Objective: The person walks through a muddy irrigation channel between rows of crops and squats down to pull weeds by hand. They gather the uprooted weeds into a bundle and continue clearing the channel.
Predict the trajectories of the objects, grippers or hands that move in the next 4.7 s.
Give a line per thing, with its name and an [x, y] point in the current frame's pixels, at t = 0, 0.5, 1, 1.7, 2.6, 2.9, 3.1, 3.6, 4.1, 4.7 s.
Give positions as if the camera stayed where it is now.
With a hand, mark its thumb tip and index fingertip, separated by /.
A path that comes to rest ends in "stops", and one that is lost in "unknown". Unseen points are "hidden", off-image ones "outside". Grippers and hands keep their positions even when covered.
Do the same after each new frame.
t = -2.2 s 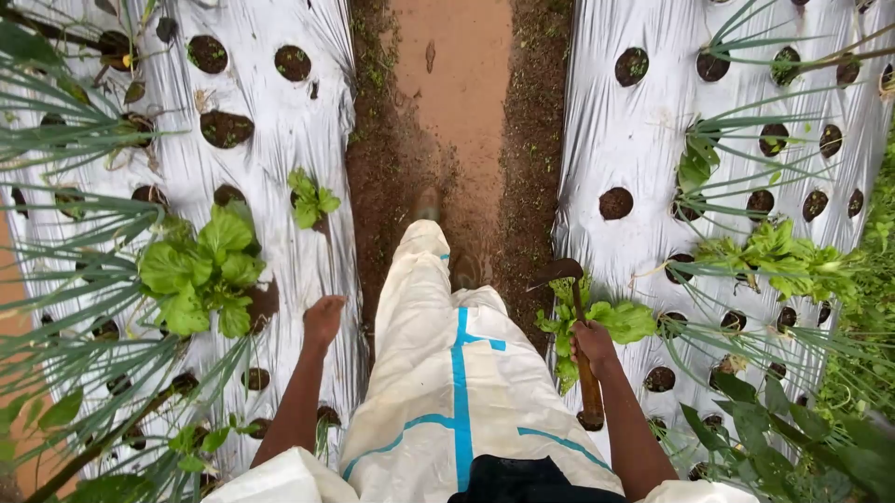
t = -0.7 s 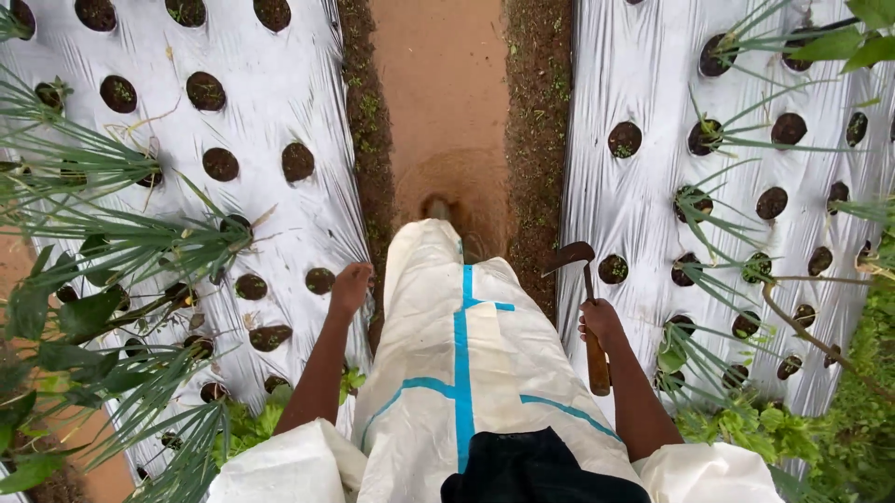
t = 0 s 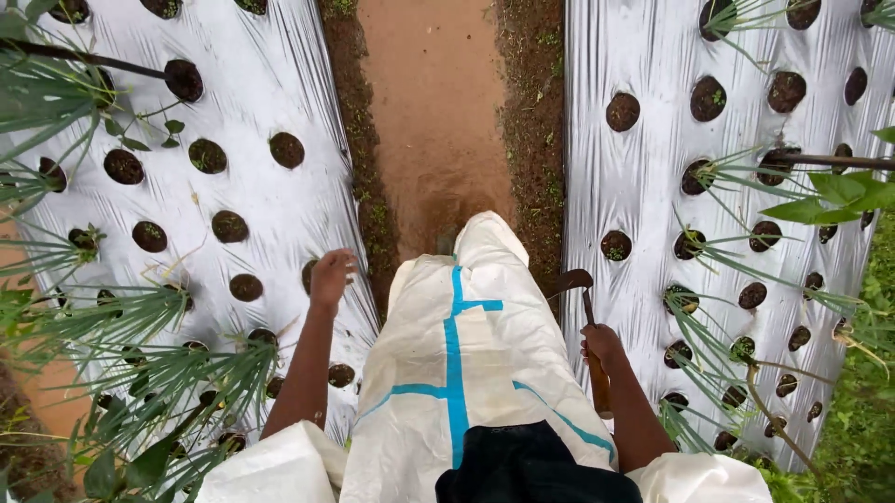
sickle with wooden handle: [590, 324] [616, 207] [616, 65] outside outside outside outside outside outside outside
left hand: [344, 254]/[350, 253] [361, 130]/[363, 139] outside outside outside outside outside outside outside unknown
right hand: [581, 331]/[582, 333] [607, 216]/[607, 222] [606, 75]/[605, 87] outside outside outside outside outside outside outside

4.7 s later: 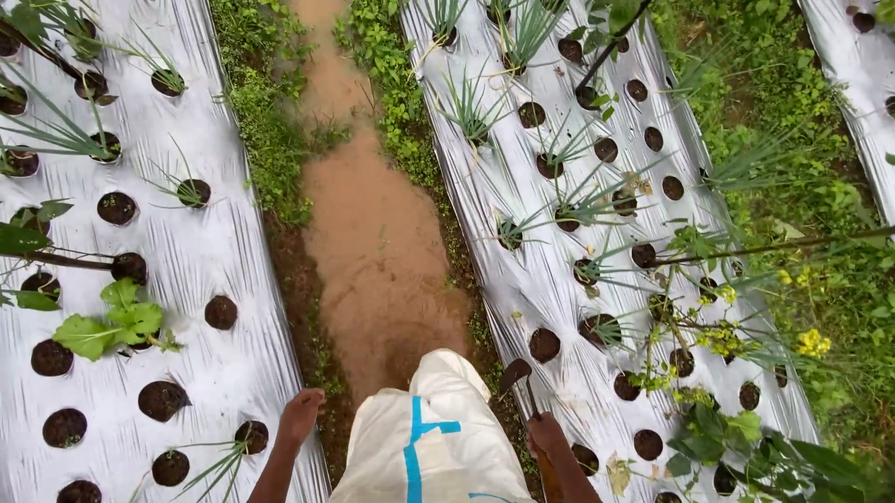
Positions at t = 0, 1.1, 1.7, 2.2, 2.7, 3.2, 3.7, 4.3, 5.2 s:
sickle with wooden handle: [536, 414] [486, 287] [452, 261] [437, 157] [436, 188] [451, 198] [443, 179] [437, 184] [472, 177]
left hand: [319, 391]/[326, 393] [337, 233]/[334, 241] [356, 199]/[357, 202] [393, 192]/[394, 196] [418, 158]/[418, 155] [423, 180]/[410, 147] [408, 177]/[407, 179] [408, 177]/[405, 181] [431, 171]/[423, 162]
right hand: [528, 419]/[530, 421] [480, 292]/[485, 297] [448, 266]/[450, 268] [433, 161]/[434, 159] [431, 193]/[432, 191] [446, 207]/[447, 205] [434, 186]/[436, 182] [428, 192]/[428, 192] [466, 185]/[465, 188]

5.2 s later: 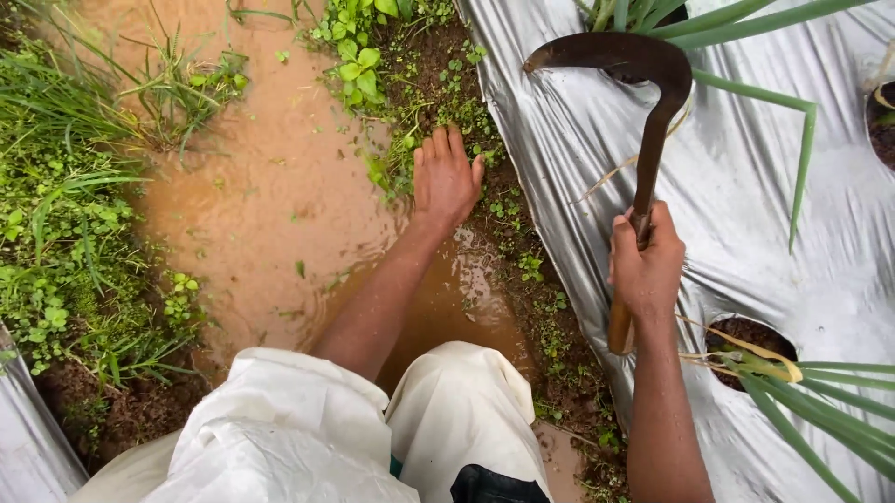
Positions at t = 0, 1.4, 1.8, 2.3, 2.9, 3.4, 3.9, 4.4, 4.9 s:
bundle of muddy green weeds: [427, 147] [427, 168] [414, 164] [402, 170] [414, 153] [418, 171] [344, 173] [300, 219] [300, 219]
left hand: [482, 155]/[454, 129] [479, 184]/[471, 178] [439, 171]/[443, 175] [435, 202]/[414, 174] [436, 186]/[412, 154] [418, 192]/[423, 184] [328, 196]/[324, 158] [444, 237]/[420, 176] [485, 256]/[449, 209]

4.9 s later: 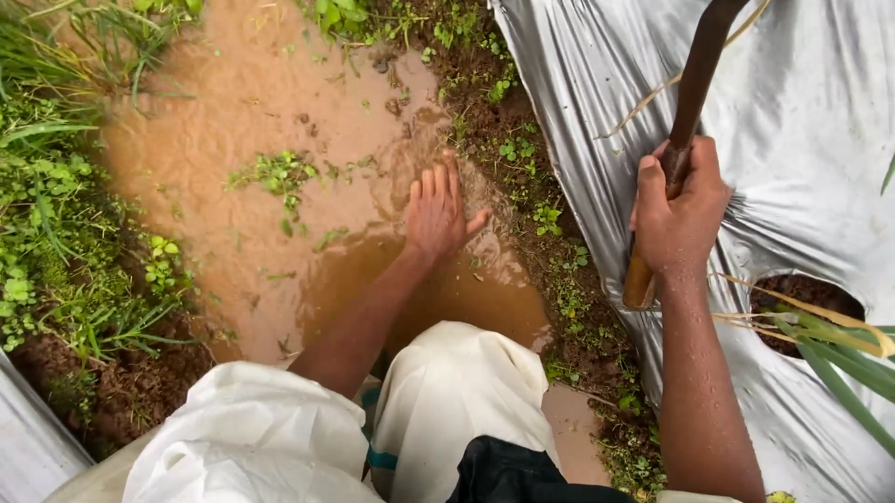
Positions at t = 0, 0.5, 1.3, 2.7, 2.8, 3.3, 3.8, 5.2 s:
sickle with wooden handle: [685, 123] [683, 127] [688, 114] [678, 114] [680, 111] [683, 100] [679, 105] [681, 108]
bundle of muddy green weeds: [281, 175] [281, 175] [281, 175] [309, 151] [327, 124] [342, 69] [349, 87] [345, 102]
left hand: [491, 211]/[449, 157] [462, 183]/[437, 205] [430, 175]/[353, 99] [387, 94]/[317, 58] [397, 74]/[320, 45] [351, 50]/[354, 54] [371, 79]/[368, 100] [347, 102]/[360, 119]
right hand: [652, 154]/[650, 158] [650, 154]/[655, 164] [651, 162]/[652, 162] [639, 167]/[645, 154] [642, 170]/[645, 157] [641, 164]/[645, 155] [639, 169]/[639, 153] [648, 171]/[644, 158]

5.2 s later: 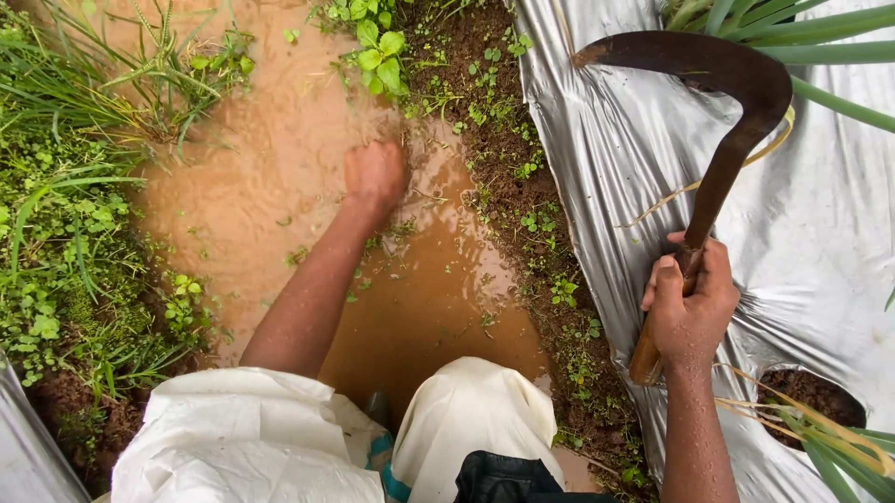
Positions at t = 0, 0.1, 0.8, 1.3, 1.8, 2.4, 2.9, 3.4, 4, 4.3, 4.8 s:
sickle with wooden handle: [706, 205] [706, 206] [706, 204] [709, 204] [705, 209] [703, 211] [704, 213] [703, 213] [699, 212] [693, 225] [687, 235]
bundle of muddy green weeds: [378, 154] [384, 151] [393, 142] [378, 141] [366, 232] [361, 210] [368, 233] [333, 250] [358, 278] [374, 281] [317, 239]
left hand: [380, 155]/[390, 170] [403, 146]/[400, 172] [441, 129]/[389, 116] [411, 141]/[383, 168] [378, 237]/[348, 251] [436, 199]/[439, 213] [408, 262]/[405, 201] [337, 255]/[354, 233] [349, 280]/[359, 273] [358, 287]/[380, 261] [317, 258]/[336, 246]

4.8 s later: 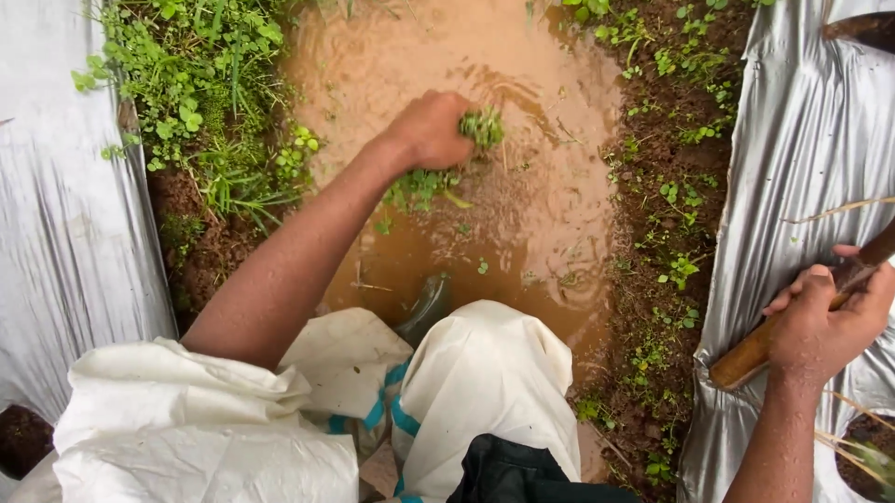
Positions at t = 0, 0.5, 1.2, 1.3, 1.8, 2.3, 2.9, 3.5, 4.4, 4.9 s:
sickle with wooden handle: [874, 251] [851, 280] [831, 306] [831, 301] [795, 351] [790, 344] [795, 347] [786, 343] [795, 344] [871, 270]
bundle of muddy green weeds: [480, 129] [457, 240] [415, 213] [415, 213] [415, 213] [415, 213] [415, 213] [415, 213] [448, 207] [378, 191]
left hand: [460, 152]/[479, 148] [442, 257]/[474, 233] [320, 199]/[378, 159] [328, 202]/[359, 163] [326, 165]/[307, 140] [323, 156]/[310, 164] [376, 172]/[376, 184] [432, 228]/[424, 159] [419, 224]/[449, 190] [393, 202]/[377, 185]
right hand: [827, 266]/[830, 257] [824, 279]/[832, 262] [828, 278]/[831, 261] [830, 280]/[832, 259] [836, 294]/[824, 300] [834, 290]/[820, 290] [841, 285]/[829, 290] [830, 286]/[815, 291] [833, 293]/[823, 300] [841, 277]/[844, 259]

